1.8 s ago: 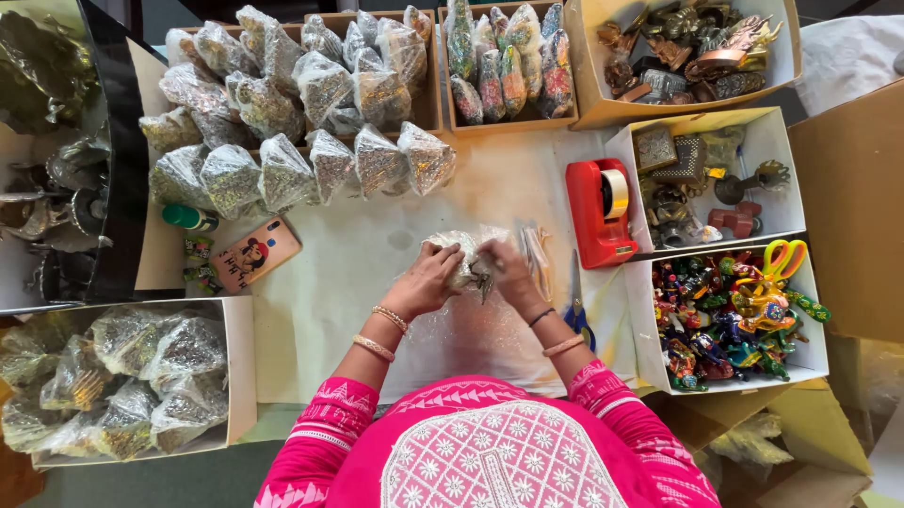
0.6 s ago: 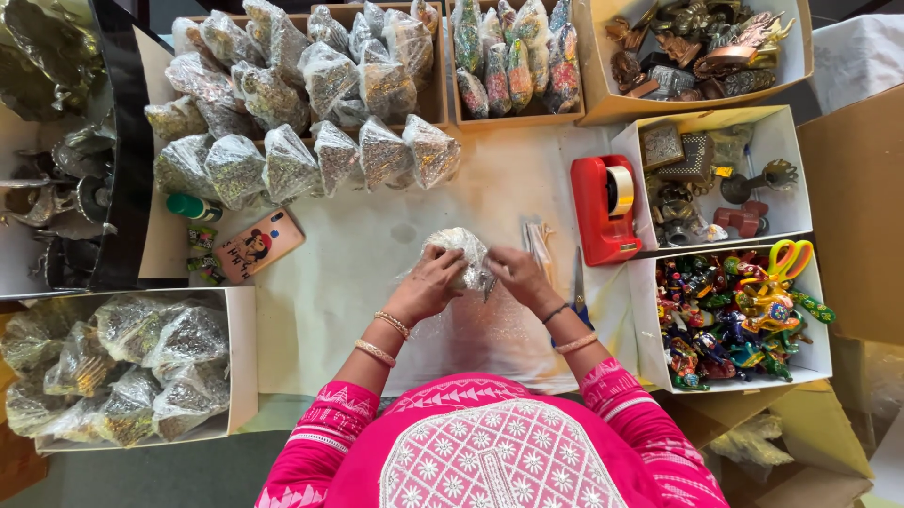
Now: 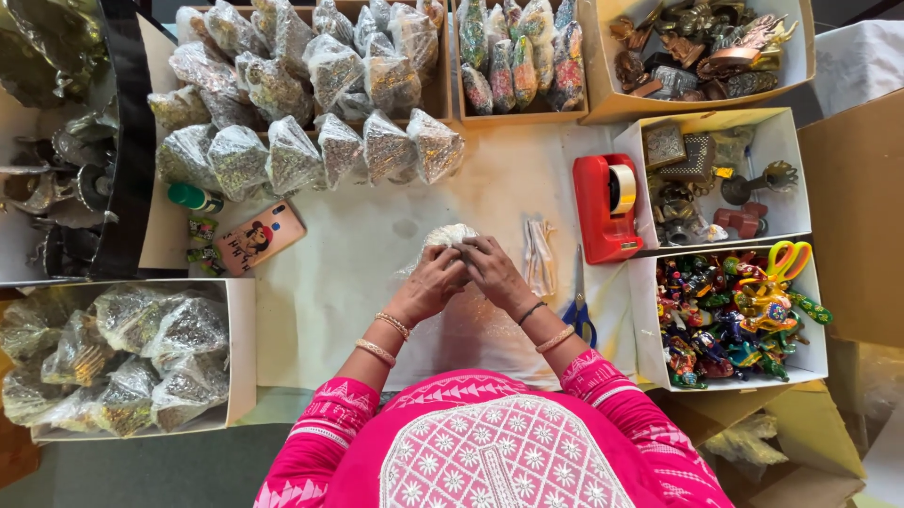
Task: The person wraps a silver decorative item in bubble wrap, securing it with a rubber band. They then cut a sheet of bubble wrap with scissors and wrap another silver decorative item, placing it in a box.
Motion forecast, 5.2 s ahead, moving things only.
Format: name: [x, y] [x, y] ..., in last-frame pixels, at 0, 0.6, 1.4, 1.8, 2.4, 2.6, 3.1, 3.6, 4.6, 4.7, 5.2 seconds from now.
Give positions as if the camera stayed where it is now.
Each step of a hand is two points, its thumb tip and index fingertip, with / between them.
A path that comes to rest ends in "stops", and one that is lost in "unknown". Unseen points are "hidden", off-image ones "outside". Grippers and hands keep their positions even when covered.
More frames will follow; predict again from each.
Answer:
left hand: [461, 289]/[463, 270] [410, 289]/[399, 276] [448, 267]/[442, 271] [468, 295]/[456, 281] [428, 262]/[425, 256] [431, 262]/[428, 255] [430, 270]/[431, 267] [435, 267]/[440, 221] [437, 269]/[448, 242] [437, 271]/[448, 242] [437, 265]/[461, 239]
right hand: [467, 266]/[457, 244] [456, 281]/[456, 246] [451, 292]/[453, 255] [455, 278]/[452, 253] [444, 280]/[451, 253] [443, 281]/[450, 254] [447, 283]/[450, 253] [451, 283]/[447, 249] [450, 281]/[451, 269] [448, 287]/[446, 274] [441, 300]/[450, 269]

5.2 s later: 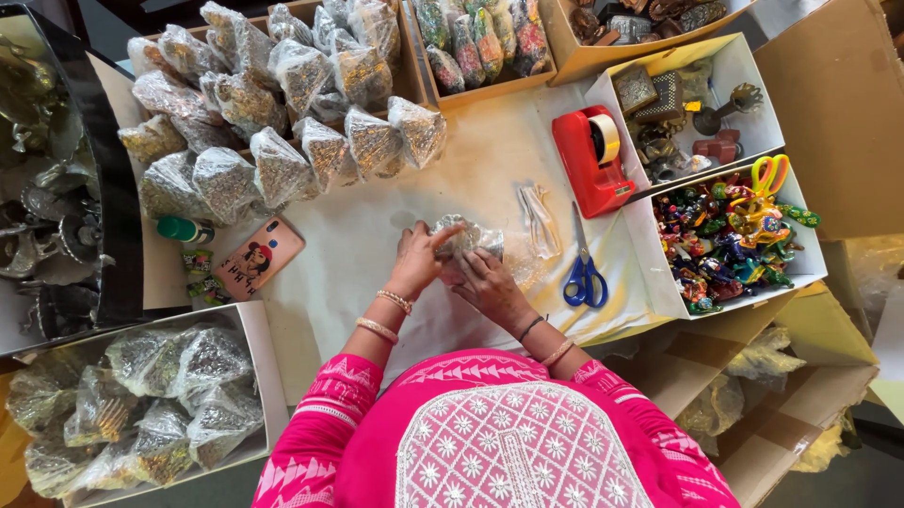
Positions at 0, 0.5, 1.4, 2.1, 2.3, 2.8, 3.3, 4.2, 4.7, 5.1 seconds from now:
left hand: [443, 257]/[461, 226] [428, 243]/[437, 222] [442, 269]/[449, 236] [436, 271]/[449, 238] [436, 273]/[449, 239] [436, 272]/[447, 239] [447, 270]/[451, 237] [455, 259]/[450, 239] [457, 255]/[456, 232] [457, 247]/[455, 229]
right hand: [455, 288]/[458, 256] [456, 272]/[449, 239] [469, 301]/[480, 270] [476, 261]/[468, 253] [465, 305]/[461, 274] [460, 264]/[464, 257] [451, 252]/[459, 242] [501, 232]/[511, 211] [529, 233]/[528, 230] [620, 196]/[619, 190]

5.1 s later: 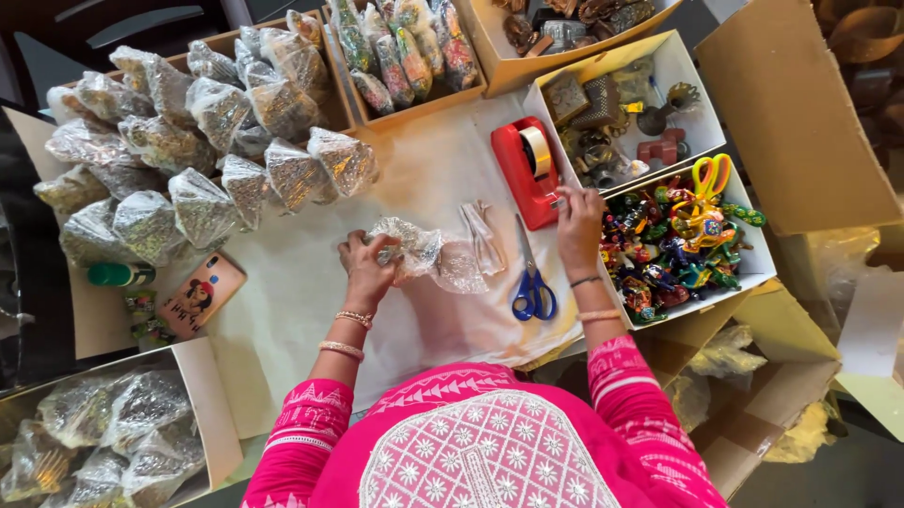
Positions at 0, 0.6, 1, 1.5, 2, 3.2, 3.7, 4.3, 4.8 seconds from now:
silver ornament in bubble wrap: [415, 250] [417, 240] [418, 240] [419, 241] [416, 243] [400, 245] stops
strip of clear tape: hidden [555, 175] [561, 195] [567, 213] hidden hidden hidden hidden hidden
right hand: [558, 198]/[557, 192] [559, 179]/[566, 178] [569, 188]/[570, 184] [566, 206]/[569, 207] [508, 239]/[509, 242] [407, 248]/[416, 227] [410, 249]/[415, 224] [396, 242]/[405, 226] [399, 239]/[409, 229]

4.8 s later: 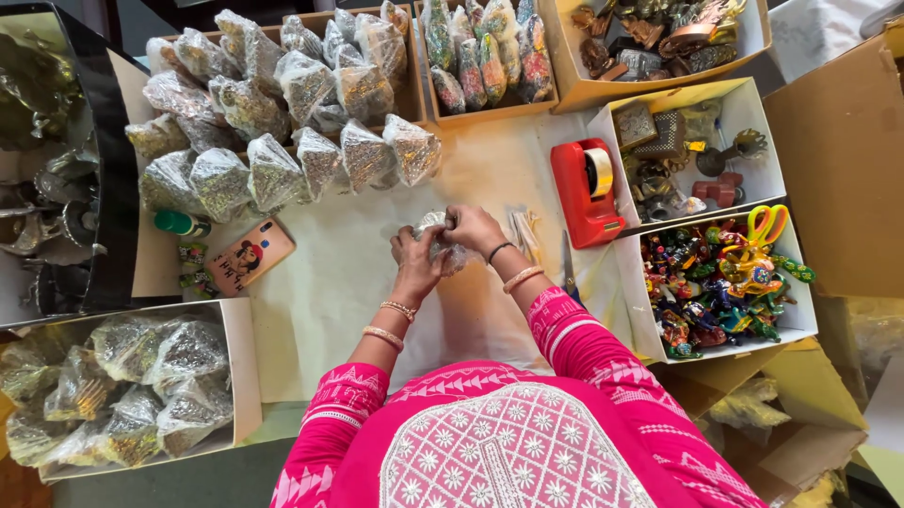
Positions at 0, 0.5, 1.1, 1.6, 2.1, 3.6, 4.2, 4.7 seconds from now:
silver ornament in bubble wrap: [441, 240] [454, 242] [467, 243] [472, 247] [483, 251] [468, 248] [461, 252] [459, 257]
left hand: [446, 254]/[443, 228] [448, 256]/[446, 233] [464, 267]/[457, 217] [470, 267]/[460, 227] [468, 264]/[468, 235] [465, 263]/[465, 236] [460, 255]/[458, 227] [465, 231]/[468, 216]
right hand: [444, 237]/[454, 228] [470, 259]/[473, 243] [480, 261]/[489, 236] [489, 245]/[495, 238] [504, 269]/[509, 263] [483, 243]/[485, 240] [478, 248]/[479, 225] [479, 244]/[480, 220]

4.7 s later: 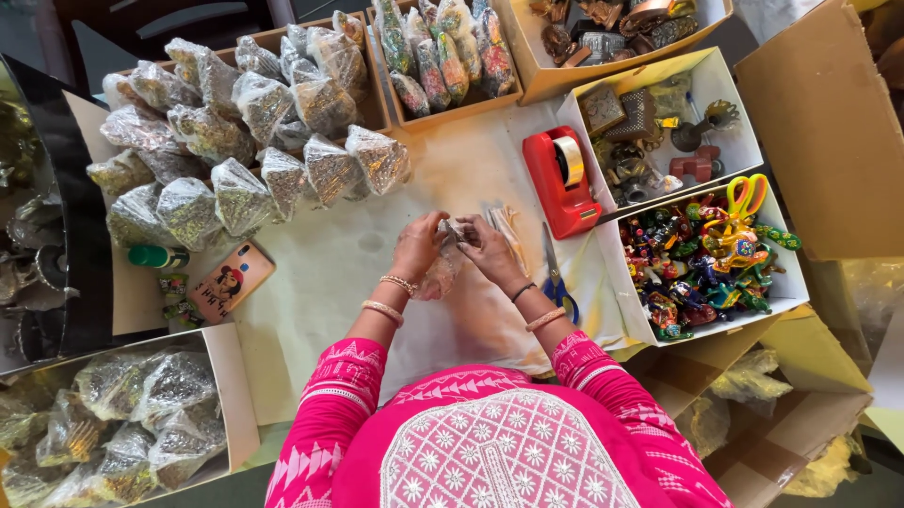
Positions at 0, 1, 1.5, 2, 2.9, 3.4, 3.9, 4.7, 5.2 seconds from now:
strip of clear tape: hidden hidden hidden hidden hidden hidden hidden [588, 186] [601, 229]
left hand: [444, 233]/[445, 218] [444, 234]/[445, 208] [440, 241]/[445, 222] [445, 245]/[447, 229] [436, 242]/[446, 232] [435, 245]/[448, 233] stops
right hand: [459, 244]/[458, 221] [457, 246]/[458, 237] [453, 246]/[455, 235] [450, 248]/[453, 231] [470, 239]/[469, 226] [464, 247]/[459, 239] [575, 205]/[575, 196] [597, 197]/[598, 198] [597, 228]/[606, 227]

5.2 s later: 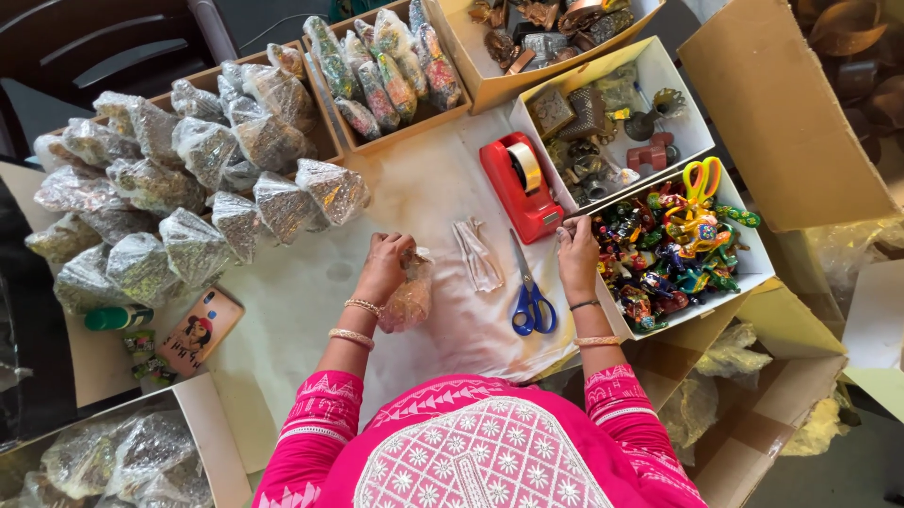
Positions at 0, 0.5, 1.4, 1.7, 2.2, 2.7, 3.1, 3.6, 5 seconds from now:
silver ornament in bubble wrap: [410, 292] [406, 294] [411, 291] [413, 293] [413, 293] [414, 294] [409, 281] [412, 279] [397, 255]
left hand: [400, 265]/[412, 249] [401, 268]/[410, 252] [401, 263]/[412, 244] [405, 264]/[413, 240] [406, 263]/[411, 252] [407, 266]/[413, 250] [369, 246]/[368, 233] [389, 325]/[384, 260] [380, 266]/[376, 252]
right hand: [559, 226]/[568, 224] [538, 260]/[540, 259] [419, 247]/[417, 248] [420, 251]/[421, 246] [426, 253]/[430, 253] [422, 263]/[424, 258] [422, 253]/[424, 251] [430, 280]/[419, 277] [437, 233]/[423, 238]

